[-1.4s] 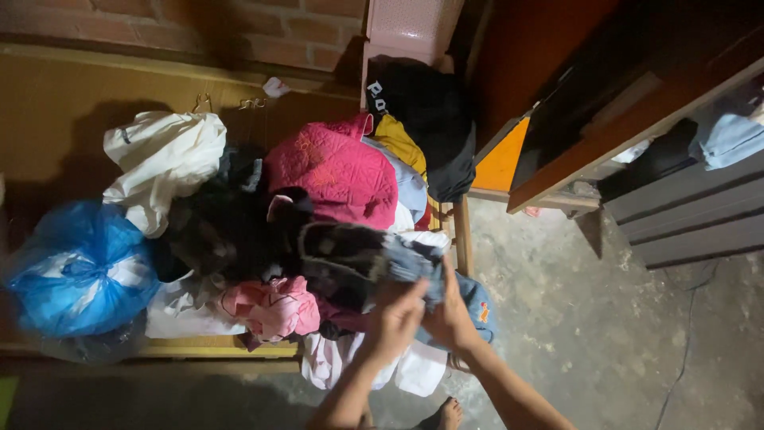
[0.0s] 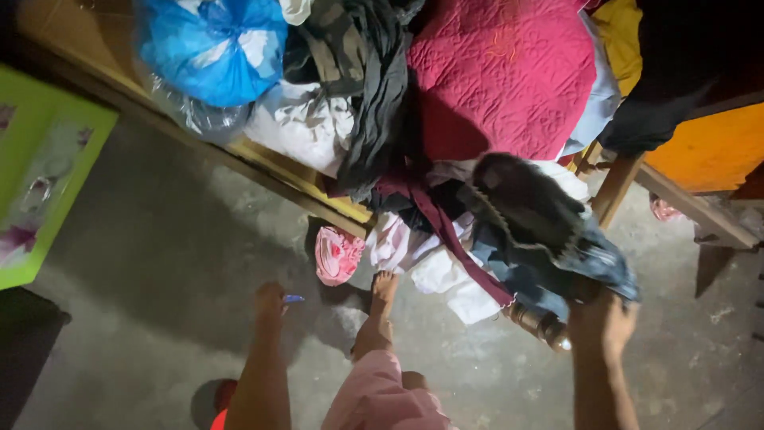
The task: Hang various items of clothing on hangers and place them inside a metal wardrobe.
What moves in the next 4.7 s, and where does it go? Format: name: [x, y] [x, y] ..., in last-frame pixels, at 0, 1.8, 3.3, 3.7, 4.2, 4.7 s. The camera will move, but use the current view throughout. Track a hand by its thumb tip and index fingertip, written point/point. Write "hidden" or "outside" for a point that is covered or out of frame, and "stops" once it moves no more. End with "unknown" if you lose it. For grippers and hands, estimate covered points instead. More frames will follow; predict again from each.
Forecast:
blue jeans with white lace trim: [543, 245] [499, 267] outside outside [724, 414] outside
light pink garment: [338, 254] hidden [409, 163] stops
right hand: [609, 277]/[603, 264] [463, 277]/[455, 271] outside outside outside outside

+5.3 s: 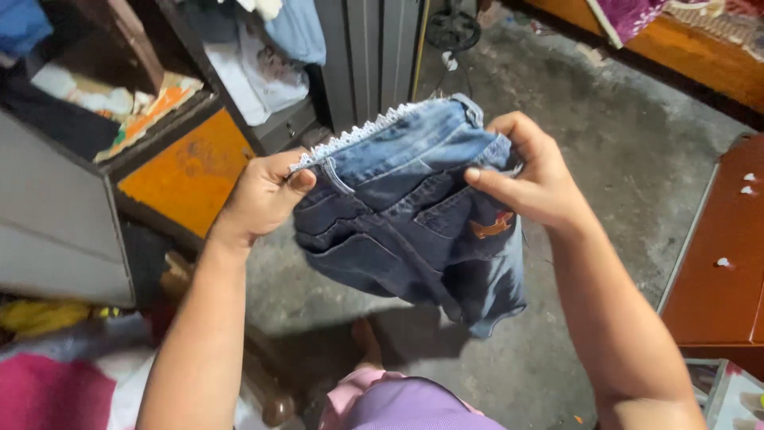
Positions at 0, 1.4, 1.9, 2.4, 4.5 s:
blue jeans with white lace trim: [412, 215] [344, 44] outside outside [395, 222]
left hand: [317, 180]/[313, 179] [260, 21]/[237, 10] unknown
right hand: [472, 178]/[482, 151] outside outside outside [473, 141]/[467, 131]

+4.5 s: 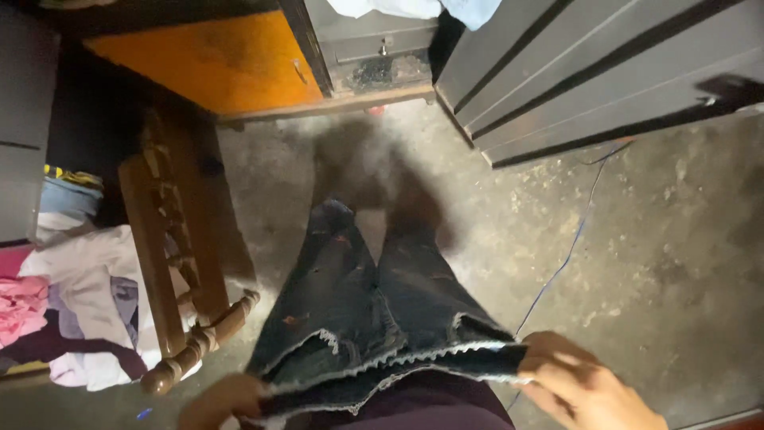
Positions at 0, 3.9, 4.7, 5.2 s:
blue jeans with white lace trim: [376, 322] hidden hidden outside

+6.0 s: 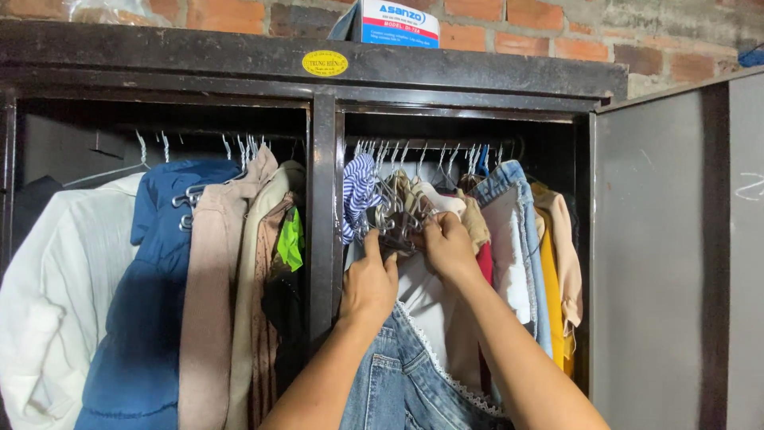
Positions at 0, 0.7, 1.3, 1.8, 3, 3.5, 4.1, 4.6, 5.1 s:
blue jeans with white lace trim: [400, 382] [397, 376] [390, 375] [398, 399] outside outside outside hidden hidden
thick silver wire hanger: hidden hidden [410, 191] [431, 209] hidden hidden outside outside hidden
thin wire hanger: hidden hidden hidden hidden [418, 356] outside outside outside hidden
left hand: [392, 256]/[372, 230] [397, 266]/[372, 226] [399, 269]/[378, 228] [402, 279]/[376, 234] outside outside outside unknown
right hand: [427, 221]/[428, 226] [436, 217]/[429, 216] [428, 235]/[420, 231] [457, 267]/[445, 262] unknown

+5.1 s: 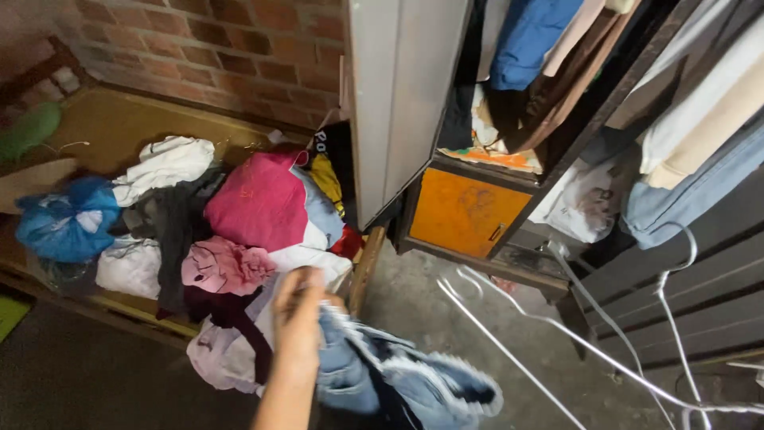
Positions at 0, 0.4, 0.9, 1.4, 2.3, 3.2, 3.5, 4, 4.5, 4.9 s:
blue jeans with white lace trim: [388, 376] [246, 358] [254, 378] [253, 357] outside outside outside [402, 429] [379, 370] [372, 365]
thick silver wire hanger: [663, 340] [433, 331] [298, 146] [258, 139] [540, 237] outside outside [572, 413] [508, 311] [393, 285]
thin wire hanger: [573, 364] [466, 333] [274, 219] stops
left hand: [319, 276]/[322, 276] [185, 296]/[187, 303] [218, 339]/[220, 350] [247, 272]/[250, 274] [250, 370]/[284, 361] [414, 411]/[460, 390] [385, 423]/[447, 398] [399, 379]/[387, 389] [340, 293]/[347, 318] [274, 277]/[276, 300]
right hand: [642, 420]/[640, 409] [479, 403]/[469, 415] [314, 202]/[318, 203] [299, 194]/[302, 185] outside outside outside [565, 397]/[554, 382] [497, 344]/[492, 351] [511, 344]/[509, 351]

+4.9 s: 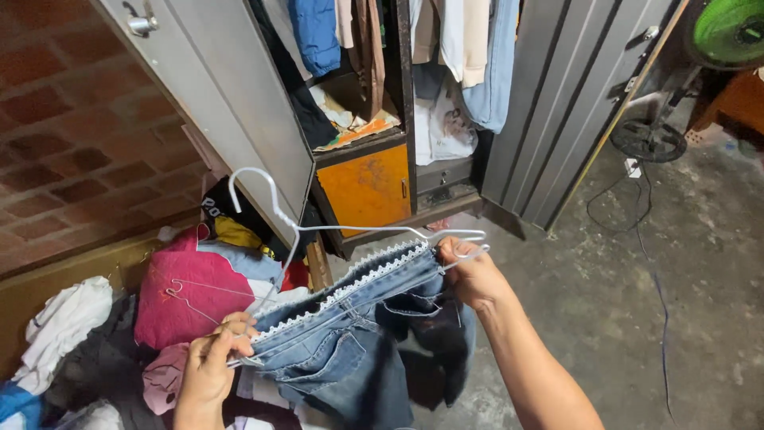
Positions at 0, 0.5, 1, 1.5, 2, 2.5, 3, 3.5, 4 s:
blue jeans with white lace trim: [358, 340] [348, 349] [380, 362] [372, 378] [352, 379] [353, 380] [401, 388] [433, 376] [410, 379]
thick silver wire hanger: [334, 269] [302, 284] [369, 292] [503, 271] [600, 226] [523, 213] [427, 282] [418, 308] [337, 325]
left hand: [228, 334]/[245, 353] [216, 327]/[225, 338] [206, 325]/[226, 337] [335, 296]/[326, 315] [246, 332]/[298, 298] [356, 372]/[325, 351] [403, 403]/[371, 366] [384, 407]/[336, 395] [314, 399]/[285, 391]
right hand: [443, 249]/[446, 256] [488, 282]/[438, 297] [509, 305]/[514, 300] [752, 303]/[652, 254] [695, 230]/[687, 223] [633, 195]/[622, 190] [533, 209]/[520, 212] [495, 286]/[498, 279] [481, 321]/[491, 301]

